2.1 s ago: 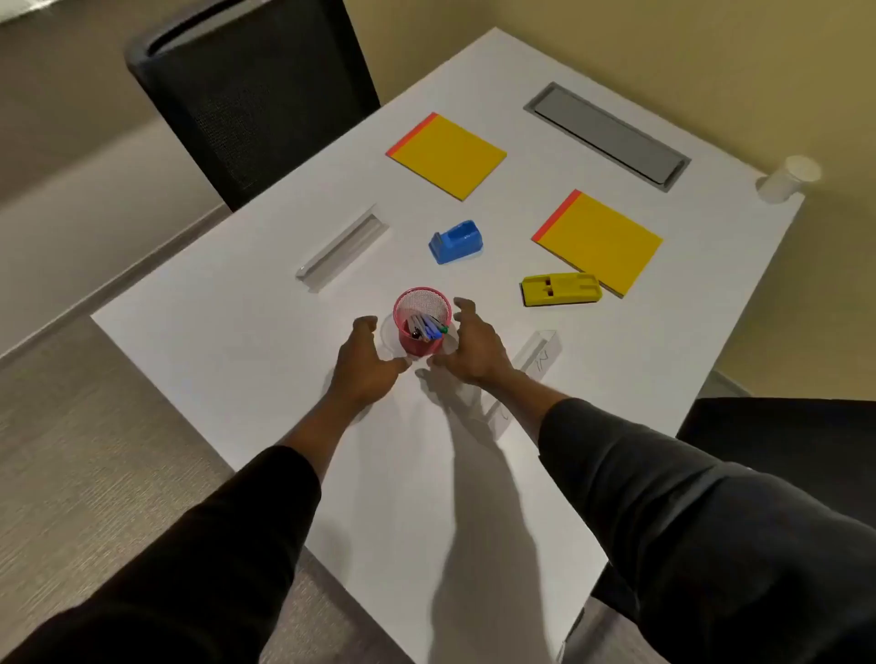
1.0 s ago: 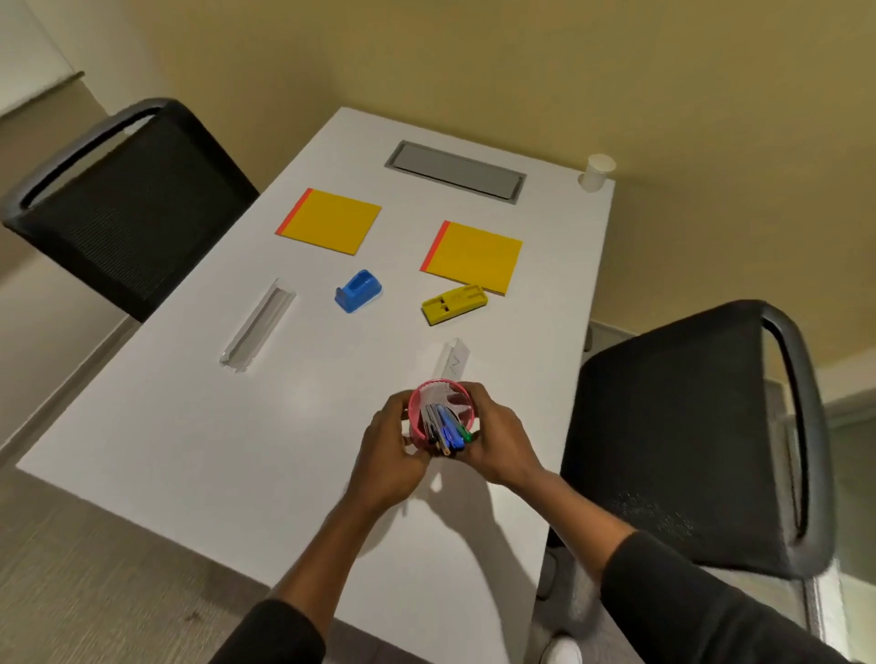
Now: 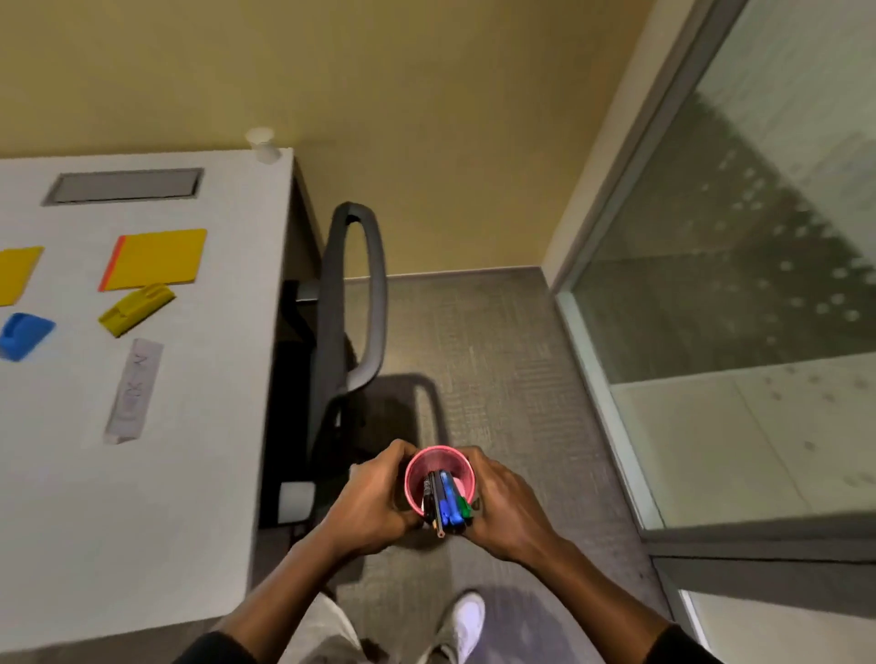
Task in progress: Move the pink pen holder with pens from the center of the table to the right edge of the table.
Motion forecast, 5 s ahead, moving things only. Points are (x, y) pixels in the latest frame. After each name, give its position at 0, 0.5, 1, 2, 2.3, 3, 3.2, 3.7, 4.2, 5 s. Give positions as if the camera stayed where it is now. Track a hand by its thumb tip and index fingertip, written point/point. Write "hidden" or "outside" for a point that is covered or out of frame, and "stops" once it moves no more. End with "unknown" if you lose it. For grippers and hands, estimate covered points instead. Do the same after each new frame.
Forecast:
pink mesh pen holder with pens: (439, 483) (525, 378) (512, 248) (392, 130) (329, 119) (233, 106) (204, 104) (201, 125) (211, 136) (210, 139)
left hand: (434, 510)/(427, 464) (516, 397)/(514, 361) (503, 262)/(499, 233) (397, 138)/(376, 126) (336, 128)/(316, 115) (243, 121)/(213, 106) (221, 120)/(192, 107) (206, 127)/(184, 123) (212, 135)/(193, 134) (222, 145)/(186, 141)
right hand: (443, 514)/(451, 454) (519, 409)/(534, 359) (507, 265)/(517, 230) (400, 137)/(383, 118) (341, 129)/(320, 109) (238, 103)/(210, 82) (208, 92)/(193, 86) (213, 133)/(191, 111) (225, 146)/(201, 126) (222, 119)/(190, 93)

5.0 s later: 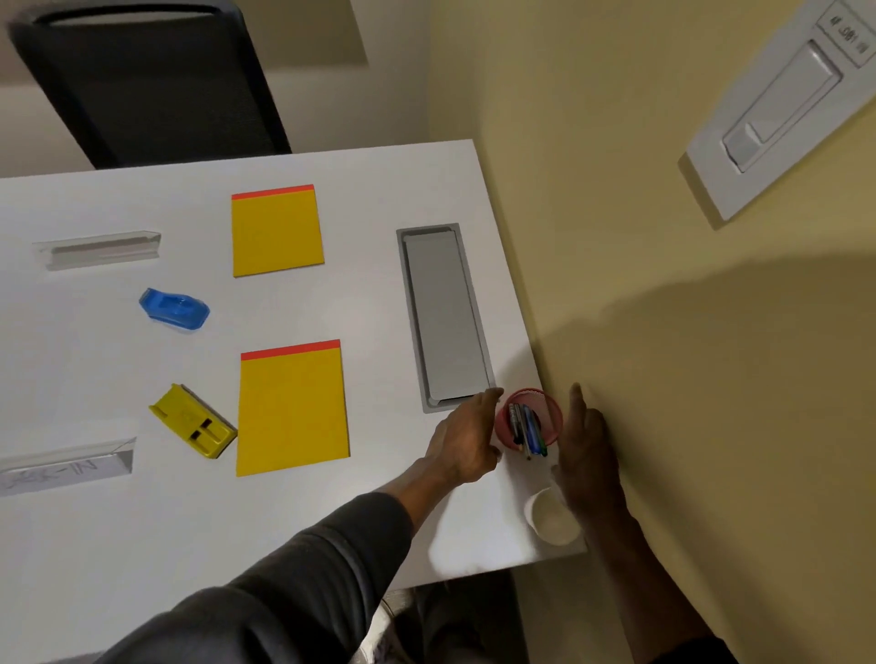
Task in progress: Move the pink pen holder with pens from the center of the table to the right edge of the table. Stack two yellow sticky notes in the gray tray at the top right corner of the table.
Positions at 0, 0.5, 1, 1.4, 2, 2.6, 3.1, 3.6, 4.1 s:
yellow notepad with red strip: (292, 408) (292, 408) (292, 408) (295, 407) (310, 411) (334, 365) (411, 273) (453, 261) (462, 263)
left hand: (497, 456)/(495, 391) (372, 482)/(354, 436) (281, 462)/(253, 455) (277, 453)/(235, 450) (293, 453)/(250, 455) (305, 404)/(283, 402) (388, 303)/(357, 286) (436, 286)/(410, 272) (448, 292)/(423, 280)
right hand: (554, 449)/(583, 386) (441, 474)/(468, 410) (326, 448)/(351, 407) (327, 421)/(350, 393) (355, 416)/(362, 408) (390, 386)/(393, 363) (459, 298)/(467, 279) (492, 284)/(502, 252) (489, 286)/(500, 267)

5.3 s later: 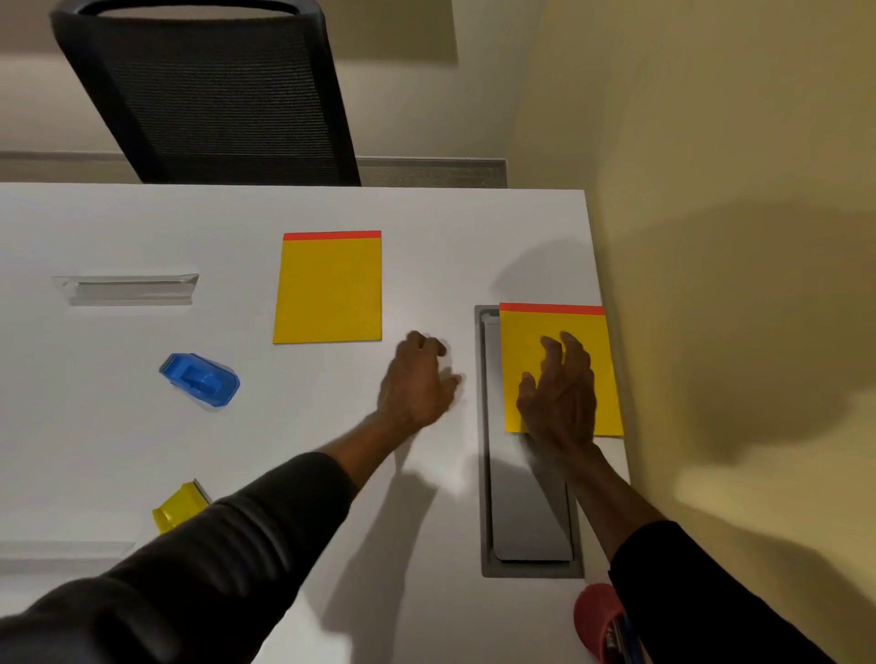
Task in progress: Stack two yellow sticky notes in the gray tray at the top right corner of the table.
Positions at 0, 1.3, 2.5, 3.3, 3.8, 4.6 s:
yellow notepad with red strip: (330, 286) (364, 303) (562, 373) stops
left hand: (458, 373)/(439, 350) (325, 340)/(312, 337) (558, 405)/(501, 381) (556, 407)/(510, 384) (547, 406)/(512, 386) (544, 409)/(504, 380)
right hand: (530, 379)/(549, 345) (407, 329)/(425, 316) (608, 416)/(632, 401) (587, 418)/(618, 399) (581, 415)/(613, 397) (578, 411)/(616, 391)

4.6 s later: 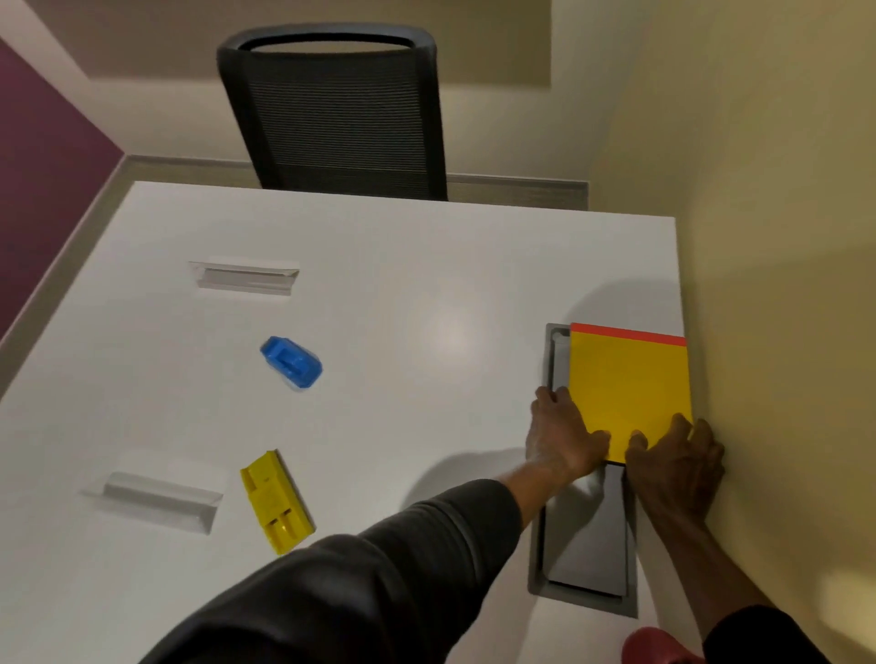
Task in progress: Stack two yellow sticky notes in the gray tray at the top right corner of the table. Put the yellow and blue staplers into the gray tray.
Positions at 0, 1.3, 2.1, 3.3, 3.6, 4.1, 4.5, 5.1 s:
yellow stapler: (276, 501) (247, 522) (515, 482) (622, 496) stops
left hand: (603, 432)/(564, 397) (277, 475)/(258, 486) (494, 475)/(481, 461) (582, 522)/(557, 480) (442, 522)/(407, 460) (388, 542)/(311, 452) (387, 543)/(314, 456) (382, 540)/(320, 457)
right hand: (641, 439)/(684, 424) (266, 572)/(301, 513) (568, 500)/(562, 461) (686, 539)/(686, 481) (601, 506)/(604, 438) (341, 430)/(347, 392) (275, 392)/(303, 352) (291, 379)/(305, 355)

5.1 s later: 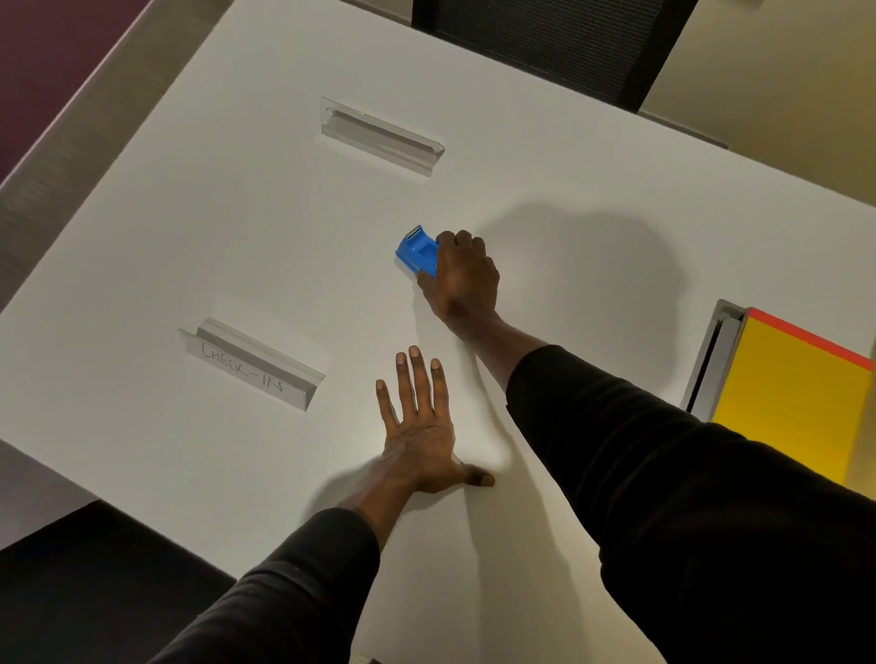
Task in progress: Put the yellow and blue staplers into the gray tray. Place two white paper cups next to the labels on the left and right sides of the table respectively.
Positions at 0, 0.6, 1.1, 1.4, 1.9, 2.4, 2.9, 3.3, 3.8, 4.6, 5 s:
blue tape dispenser: (423, 253) (594, 406) (736, 546) (737, 548) (729, 555) (726, 550) (737, 552) stops
left hand: (499, 470)/(432, 365) (510, 481)/(431, 363) (519, 487)/(443, 382) (579, 590)/(530, 440) (578, 594)/(530, 437) (579, 595)/(530, 437) (557, 585)/(537, 440) (579, 602)/(542, 512) outside outside outside
right hand: (427, 274)/(448, 252) (597, 446)/(622, 403) (753, 595)/(772, 544) (756, 588)/(774, 544) (767, 600)/(774, 551) (762, 590)/(771, 547) (846, 594)/outside outside outside outside outside

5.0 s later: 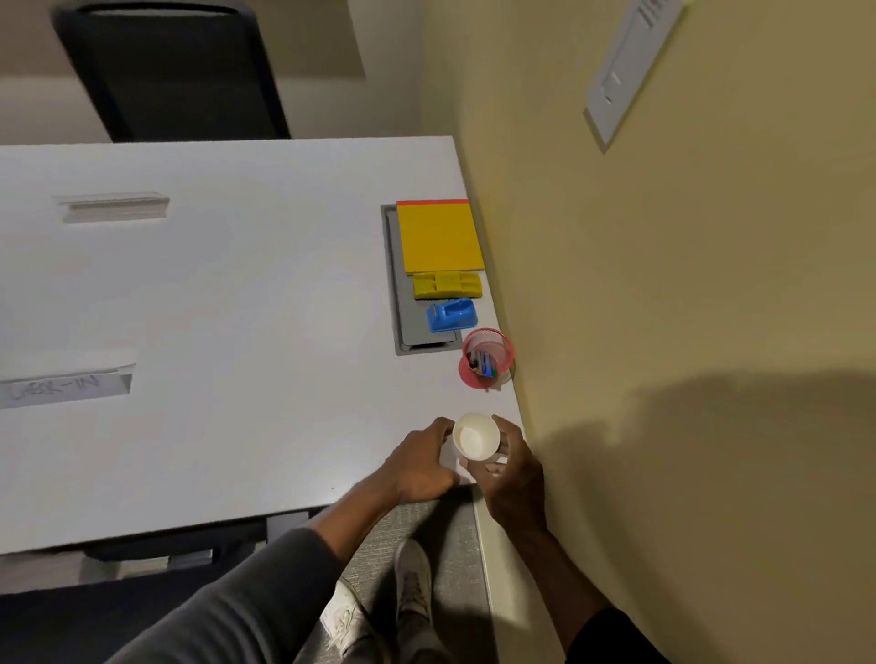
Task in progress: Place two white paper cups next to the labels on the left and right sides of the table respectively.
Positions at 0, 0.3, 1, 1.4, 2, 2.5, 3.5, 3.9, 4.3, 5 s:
white paper cups: (475, 438) (388, 455) (227, 638) outside outside outside outside outside outside outside
left hand: (473, 483)/(463, 432) (381, 492)/(369, 440) outside/(201, 634) outside outside outside outside outside outside outside
right hand: (467, 469)/(497, 428) (381, 492)/(405, 439) outside/(209, 612) outside outside outside outside outside outside outside

